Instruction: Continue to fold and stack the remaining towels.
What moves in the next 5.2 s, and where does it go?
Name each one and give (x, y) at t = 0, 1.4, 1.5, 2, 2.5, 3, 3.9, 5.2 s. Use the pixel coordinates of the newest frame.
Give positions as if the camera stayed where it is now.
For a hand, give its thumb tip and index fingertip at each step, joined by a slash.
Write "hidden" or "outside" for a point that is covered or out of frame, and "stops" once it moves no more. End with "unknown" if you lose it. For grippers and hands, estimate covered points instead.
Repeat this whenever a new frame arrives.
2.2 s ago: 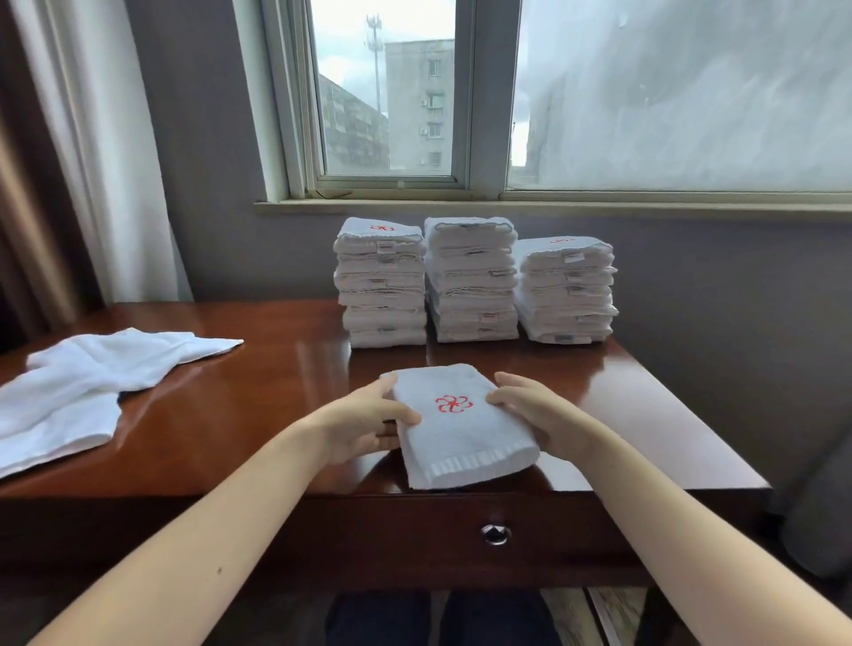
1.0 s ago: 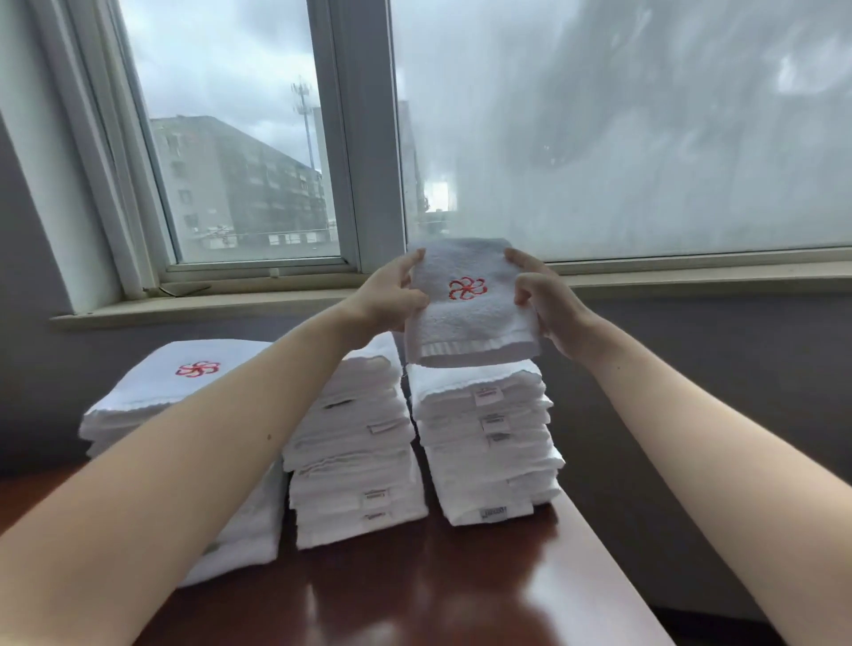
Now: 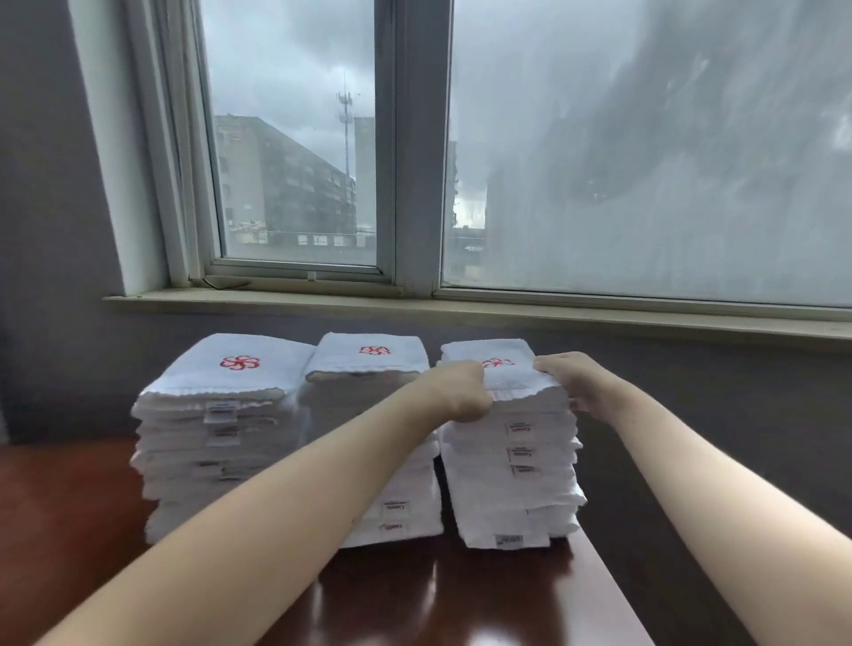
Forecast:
white towel with purple flower: outside outside outside outside outside (116, 628) (187, 571) outside
left hand: (480, 392)/(474, 395) outside outside outside outside outside outside outside
right hand: (539, 376)/(530, 376) outside outside outside outside (22, 484)/(22, 519) outside outside

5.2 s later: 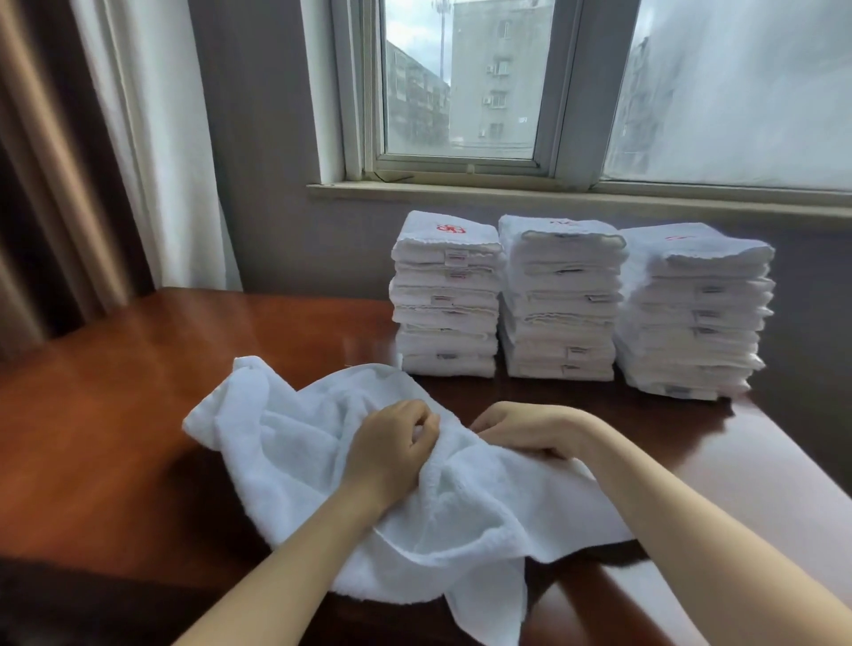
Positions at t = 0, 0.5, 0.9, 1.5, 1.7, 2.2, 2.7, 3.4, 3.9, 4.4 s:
white towel with purple flower: (429, 490) (426, 470) (386, 465) (418, 472) (423, 463) (494, 451) (466, 466) (447, 473) (432, 472) (464, 506)
left hand: (431, 415)/(419, 442) (420, 393)/(409, 410) (545, 434)/(553, 423) (566, 445)/(575, 412) (566, 445)/(568, 438) (603, 368)/(609, 351) (707, 571)/(664, 528) (616, 458)/(604, 455) (629, 512)/(640, 502) (746, 504)/(732, 556)
right hand: (470, 450)/(466, 463) (578, 316)/(568, 307) (630, 438)/(653, 473) (626, 472)/(652, 475) (681, 491)/(697, 474) (738, 356)/(733, 346) (734, 461)/(722, 427) (744, 536)/(726, 512) (730, 513)/(689, 488) (825, 504)/(840, 550)

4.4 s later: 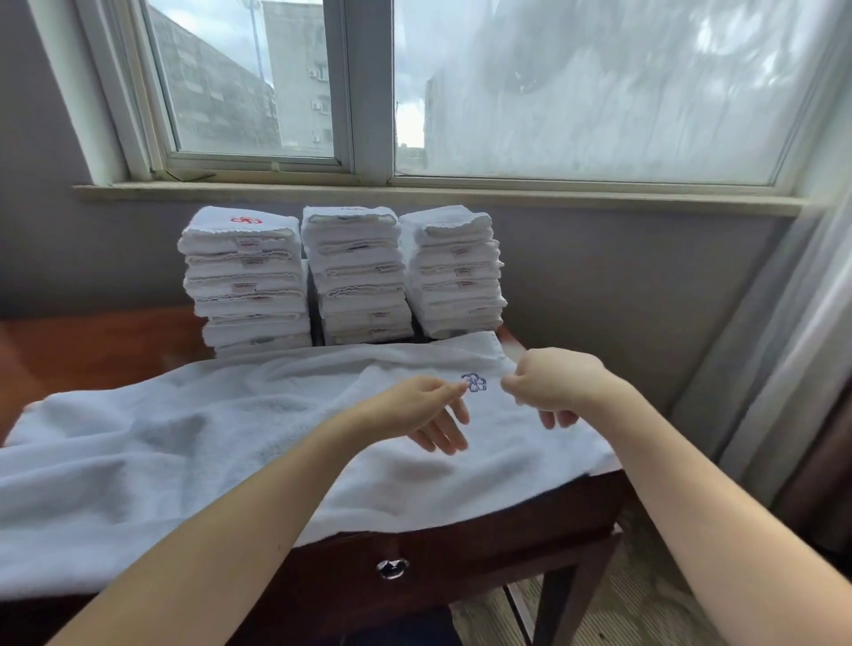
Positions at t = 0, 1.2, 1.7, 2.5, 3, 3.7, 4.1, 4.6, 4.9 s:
white towel with purple flower: (264, 450) (264, 450) (318, 422) (284, 441) (249, 432) (223, 445) (237, 484) (198, 446) (198, 446)
left hand: (466, 386)/(464, 423) (340, 386)/(353, 387) (105, 454)/(106, 427) (111, 414)/(129, 379) (64, 372)/(80, 363) outside/(6, 377) outside (141, 421)/(106, 406) (100, 408)/(46, 402)
right hand: (510, 373)/(522, 400) (401, 384)/(400, 358) (154, 414)/(140, 400) (225, 372)/(209, 354) (226, 347)/(226, 342) (179, 363)/(185, 363) (136, 460)/(152, 462) (164, 438)/(176, 403) (129, 433)/(145, 396)

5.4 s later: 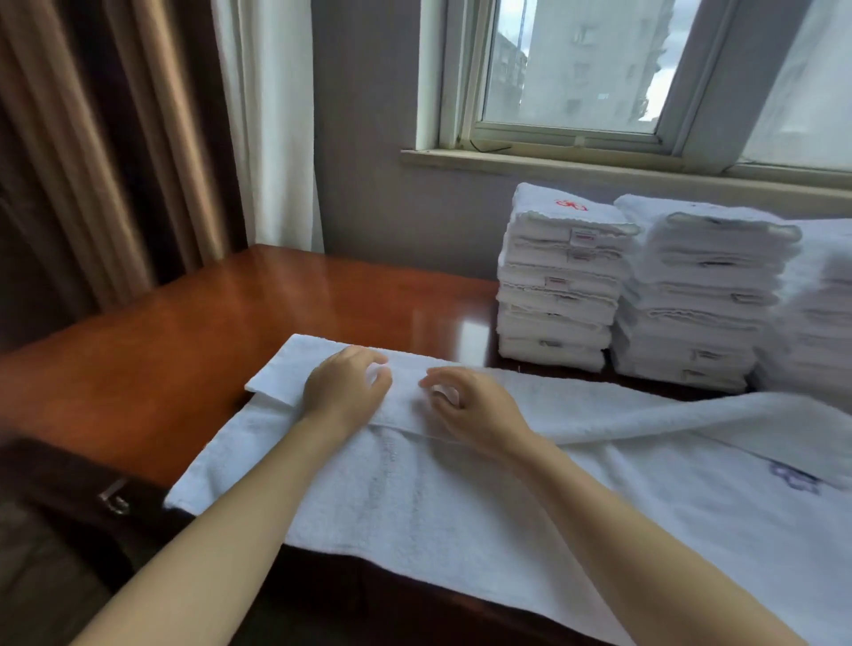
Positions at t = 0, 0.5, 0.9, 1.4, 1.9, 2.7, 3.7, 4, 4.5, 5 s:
white towel with purple flower: (559, 490) (540, 507) (507, 469) (524, 477) (491, 458) (491, 458) (529, 488) (532, 476) (545, 432) (551, 428)
left hand: (381, 364)/(383, 357) (643, 452)/(657, 446) (680, 443)/(683, 405) (660, 420)/(685, 407) (717, 430)/(718, 428) (689, 433)/(680, 405) outside (738, 538)/(720, 542) (727, 407)/(708, 404) (703, 427)/(710, 418)
right hand: (436, 391)/(420, 385) (720, 451)/(714, 450) (753, 441)/(736, 419) outside/(848, 408) outside/(824, 453) (774, 441)/(790, 424) outside outside outside (785, 479)/(775, 440)

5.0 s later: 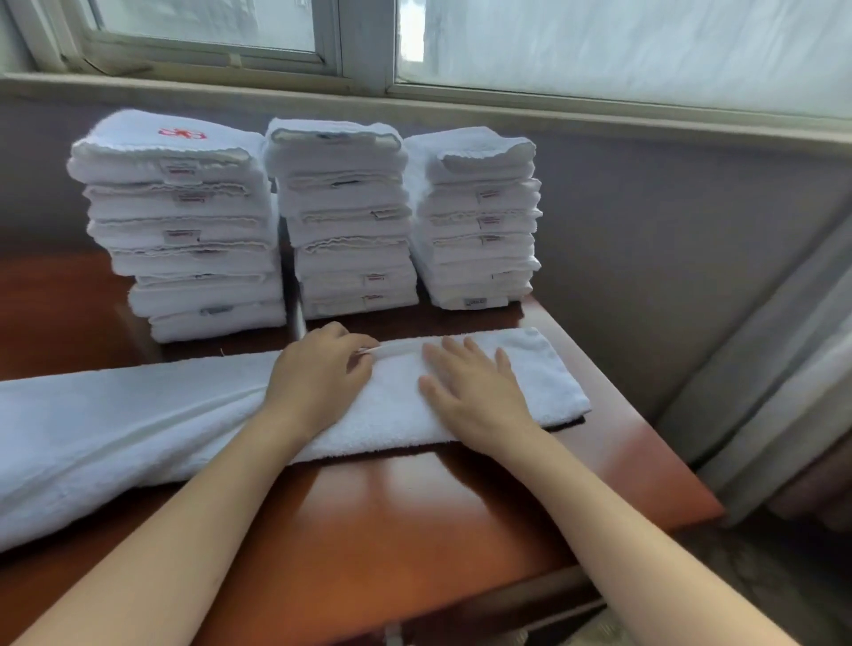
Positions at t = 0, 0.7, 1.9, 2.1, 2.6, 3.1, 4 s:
white towel with purple flower: (220, 412) (179, 452) (234, 446) (205, 462) (212, 435) (216, 439) (231, 437)
left hand: (367, 351)/(378, 339) (398, 366)/(398, 332) outside outside outside outside outside
right hand: (428, 374)/(425, 341) (467, 374)/(461, 336) outside outside outside outside outside

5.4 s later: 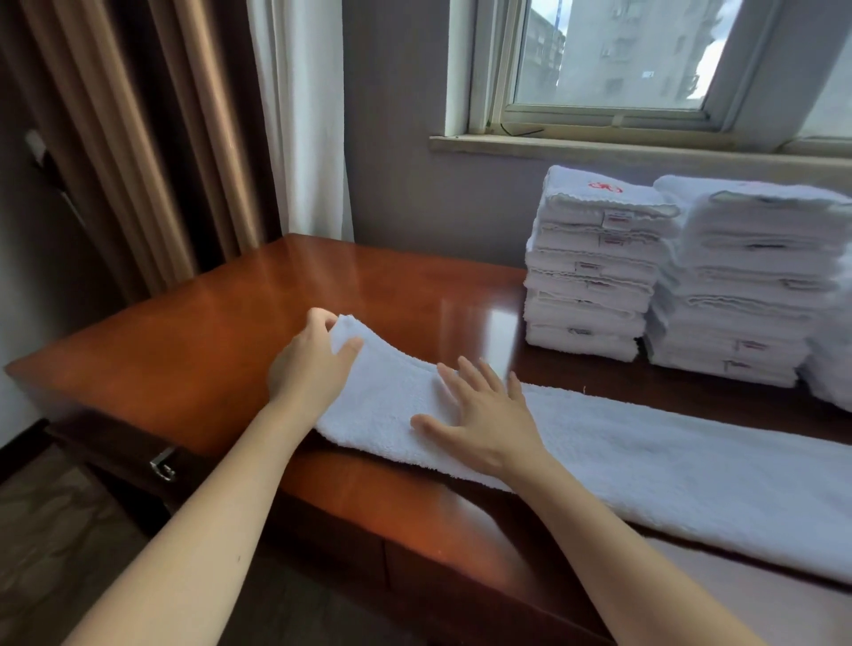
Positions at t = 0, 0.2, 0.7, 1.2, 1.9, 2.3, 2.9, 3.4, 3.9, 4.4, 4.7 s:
white towel with purple flower: (619, 459) (657, 471) (782, 509) (718, 490) (718, 490) (718, 490) (594, 452) (611, 456) (636, 465) (471, 428) (469, 422)
left hand: (354, 330)/(333, 327) (426, 311)/(402, 278) (618, 337)/(619, 319) (650, 446)/(626, 392) (524, 411)/(517, 367) (557, 417)/(559, 381) (746, 483)/(738, 432) (784, 471)/(794, 438) (566, 250)/(607, 295) (400, 312)/(417, 346) (395, 363)/(387, 338)
right hand: (416, 413)/(436, 362) (455, 363)/(448, 347) (656, 397)/(627, 374) (713, 411)/(729, 345) (551, 418)/(558, 381) (585, 430)/(580, 392) (794, 467)/(799, 434) (840, 441)/outside (584, 268)/(626, 226) (422, 332)/(458, 307) (501, 340)/(492, 297)

